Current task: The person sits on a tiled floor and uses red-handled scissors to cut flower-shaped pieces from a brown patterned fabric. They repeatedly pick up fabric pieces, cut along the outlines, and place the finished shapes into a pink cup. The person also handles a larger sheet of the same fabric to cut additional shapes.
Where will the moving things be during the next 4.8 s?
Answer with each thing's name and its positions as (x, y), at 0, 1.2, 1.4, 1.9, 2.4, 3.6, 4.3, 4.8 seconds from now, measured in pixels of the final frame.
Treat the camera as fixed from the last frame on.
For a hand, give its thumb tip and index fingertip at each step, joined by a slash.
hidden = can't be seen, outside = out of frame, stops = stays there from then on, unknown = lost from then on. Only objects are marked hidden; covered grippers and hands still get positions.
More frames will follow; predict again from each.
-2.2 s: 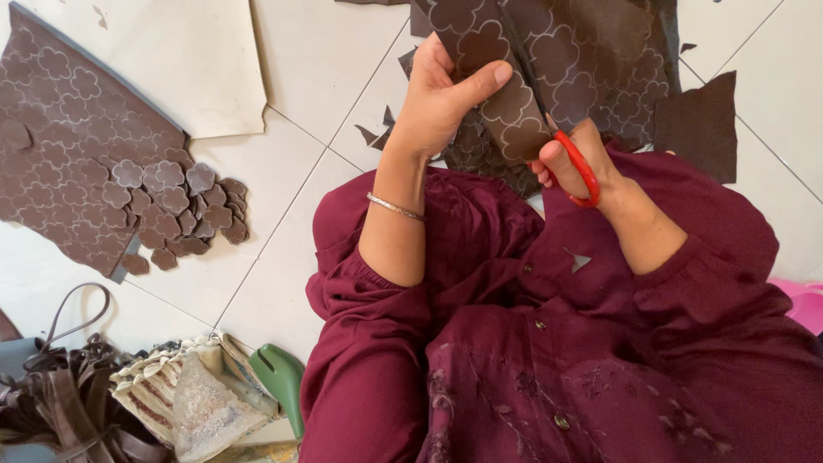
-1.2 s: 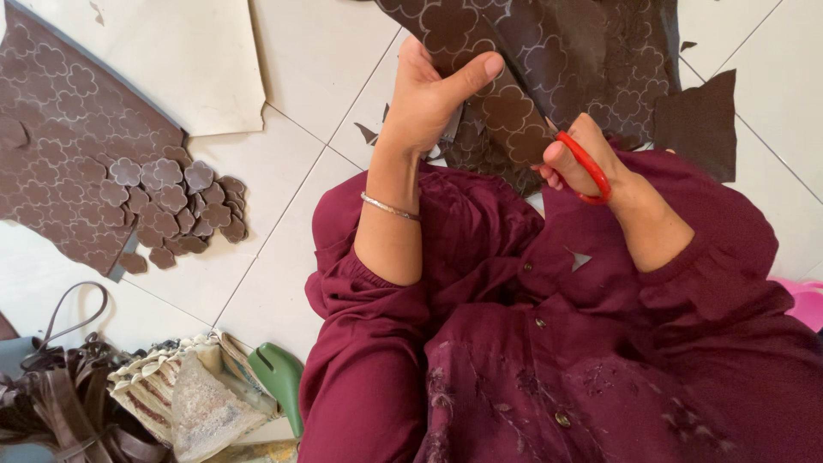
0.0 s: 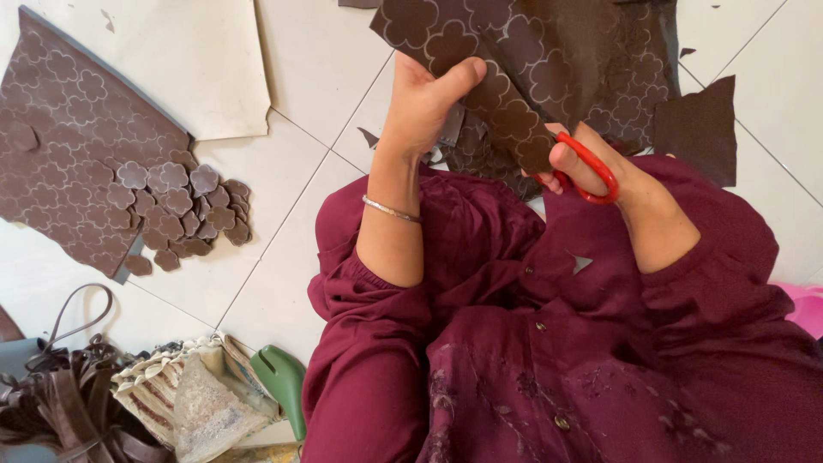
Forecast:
red-handled scissors: (558, 134) (569, 140) (614, 147) (568, 147) (566, 149) (544, 136) stops
brown fabric piece with flower outlines: (489, 62) (478, 61) (468, 45) (476, 49) (477, 58) (485, 66) stops
left hand: (478, 67)/(471, 29) (467, 70)/(465, 41) (454, 56)/(447, 30) (470, 65)/(471, 45) (478, 87)/(478, 50) (499, 98)/(495, 58) (500, 101)/(497, 69) (499, 105)/(500, 74)
right hand: (565, 153)/(548, 172) (579, 154)/(554, 175) (645, 172)/(595, 188) (579, 164)/(563, 182) (568, 160)/(561, 185) (558, 160)/(547, 172) (554, 157)/(554, 174) (560, 160)/(555, 177)

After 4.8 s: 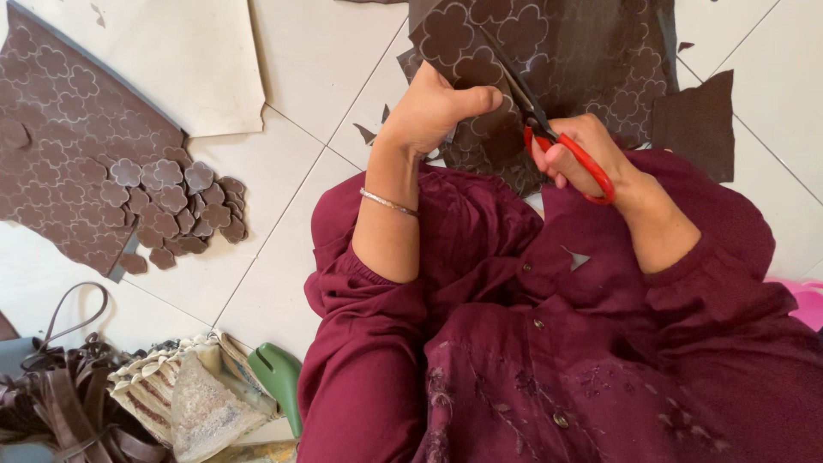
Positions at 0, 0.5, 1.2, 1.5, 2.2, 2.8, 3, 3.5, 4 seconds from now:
brown fabric piece with flower outlines: (478, 62) (479, 67) (474, 60) (476, 63) (480, 69) (483, 75) (482, 77) (489, 77) (494, 80)
left hand: (495, 97)/(496, 67) (501, 105)/(510, 65) (482, 56)/(484, 25) (485, 58)/(487, 7) (491, 65)/outside (498, 76)/(485, 2) (496, 77)/(484, 0) (506, 86)/outside (508, 91)/outside
right hand: (557, 153)/(552, 171) (550, 150)/(547, 167) (553, 143)/(532, 166) (556, 146)/(539, 168) (577, 150)/(533, 166) (576, 149)/(549, 167) (574, 149)/(554, 170) (576, 147)/(536, 165) (578, 146)/(533, 167)

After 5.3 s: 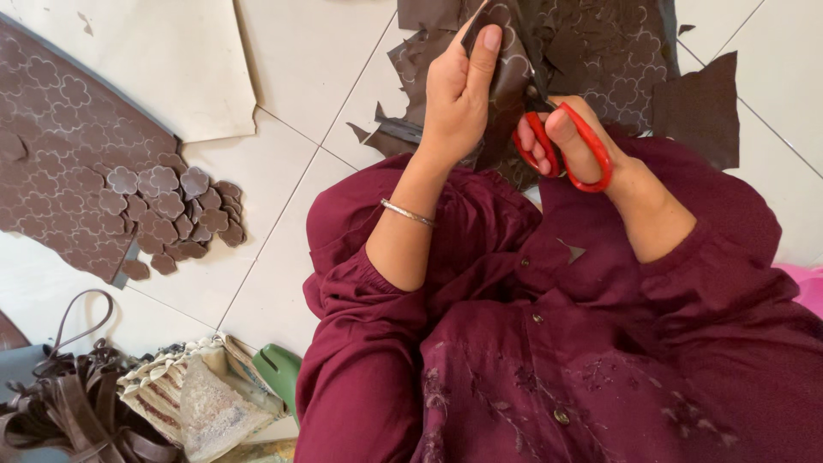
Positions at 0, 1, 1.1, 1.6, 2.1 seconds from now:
left hand: (490, 36)/(507, 20) (497, 38)/outside (497, 42)/(490, 2) (491, 39)/(494, 4) (484, 32)/outside
right hand: (567, 120)/(535, 149) (556, 122)/(526, 147) (553, 124)/(525, 149) (558, 120)/(531, 145) (571, 108)/(553, 147)

